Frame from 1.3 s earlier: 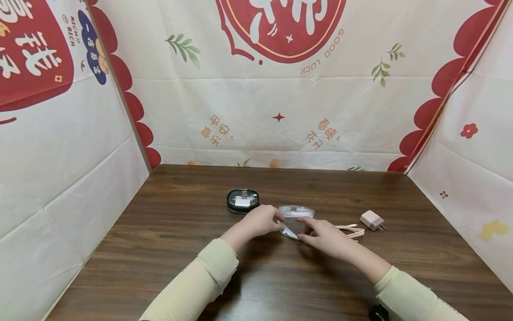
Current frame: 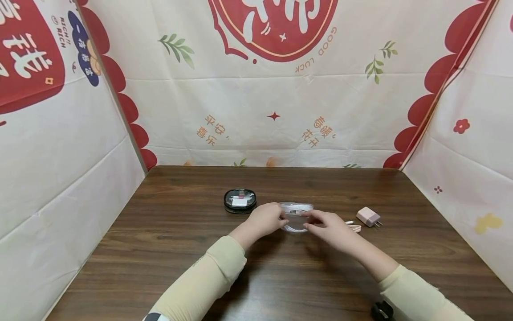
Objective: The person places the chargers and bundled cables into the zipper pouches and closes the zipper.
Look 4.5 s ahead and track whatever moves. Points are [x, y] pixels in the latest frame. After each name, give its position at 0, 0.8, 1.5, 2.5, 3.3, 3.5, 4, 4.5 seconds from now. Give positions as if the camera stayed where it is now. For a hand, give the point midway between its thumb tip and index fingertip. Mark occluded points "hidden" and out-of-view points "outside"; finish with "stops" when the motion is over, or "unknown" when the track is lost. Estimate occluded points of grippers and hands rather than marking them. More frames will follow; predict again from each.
coiled pink cable: [350, 227] [350, 227] [341, 231] [337, 225] [311, 218] [310, 218] [307, 217] [302, 218]
right hand: [311, 219] [350, 222] [359, 231] [356, 224] [331, 210] [328, 209] [328, 205] [321, 208]

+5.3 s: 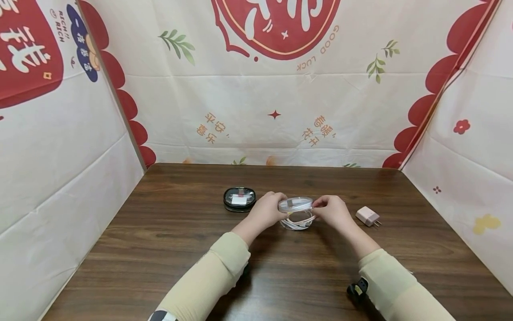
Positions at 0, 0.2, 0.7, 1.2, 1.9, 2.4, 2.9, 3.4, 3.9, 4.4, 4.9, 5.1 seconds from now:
right hand: [320, 210] [320, 210] [319, 211] [318, 211] [314, 210] [316, 210] [339, 206] [372, 202] [381, 210] [380, 214] stops

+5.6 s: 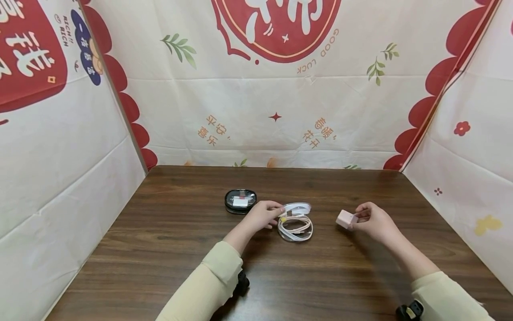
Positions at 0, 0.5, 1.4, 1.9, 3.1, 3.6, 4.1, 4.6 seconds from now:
clear pouch with white zipper: [295, 222] [292, 225] [293, 226] [293, 225] [292, 225] [285, 225] [271, 226] [260, 228]
coiled pink cable: [296, 226] [293, 231] [291, 233] [291, 233] [291, 233] [284, 232] [271, 233] [259, 234]
pink wall charger: [346, 219] [328, 224] [301, 226] [296, 227] [295, 229] [288, 229] [273, 230] [262, 231]
left hand: [294, 209] [290, 211] [291, 212] [291, 212] [290, 213] [282, 212] [267, 211] [257, 214]
right hand: [361, 220] [343, 224] [315, 227] [309, 228] [310, 226] [308, 215] [293, 207] [278, 206]

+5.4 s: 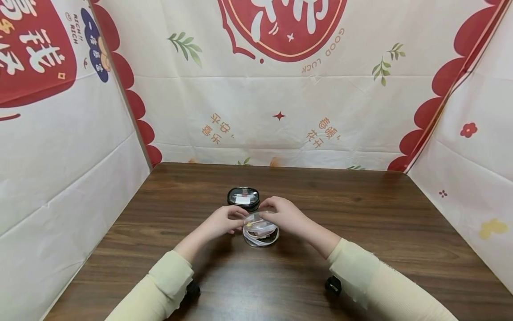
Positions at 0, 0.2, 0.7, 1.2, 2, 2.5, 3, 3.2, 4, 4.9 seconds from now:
left hand: [256, 218] [254, 216] [255, 218] [255, 221] [255, 227] [254, 230] [253, 231] [254, 230] [254, 232] [252, 241]
right hand: [268, 212] [266, 216] [265, 223] [265, 227] [266, 228] [266, 232] [266, 238] stops

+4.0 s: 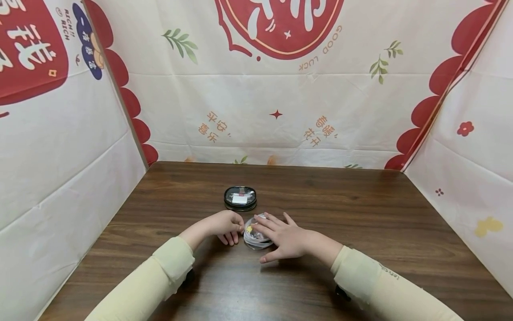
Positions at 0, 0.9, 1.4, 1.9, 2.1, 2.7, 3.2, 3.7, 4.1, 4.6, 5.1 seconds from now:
left hand: [251, 231] [249, 241] [246, 235] [245, 222] [245, 223] [245, 227] [247, 231] [249, 234] [248, 232] [248, 222] [248, 222]

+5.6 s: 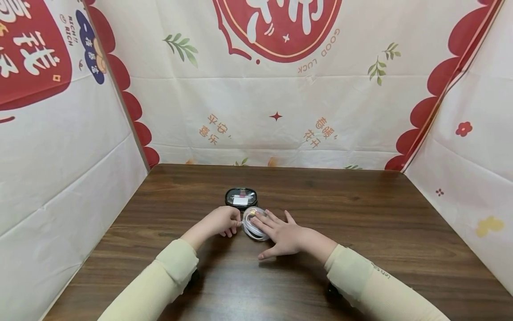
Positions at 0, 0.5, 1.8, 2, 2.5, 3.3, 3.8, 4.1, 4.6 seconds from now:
clear pouch with white zipper: [257, 224] [258, 224] [263, 221] [263, 221] [262, 221] [262, 222] [262, 221] [265, 222] [269, 225]
left hand: [248, 226] [252, 231] [255, 223] [255, 222] [253, 224] [256, 230] [258, 233] [258, 232] [259, 229]

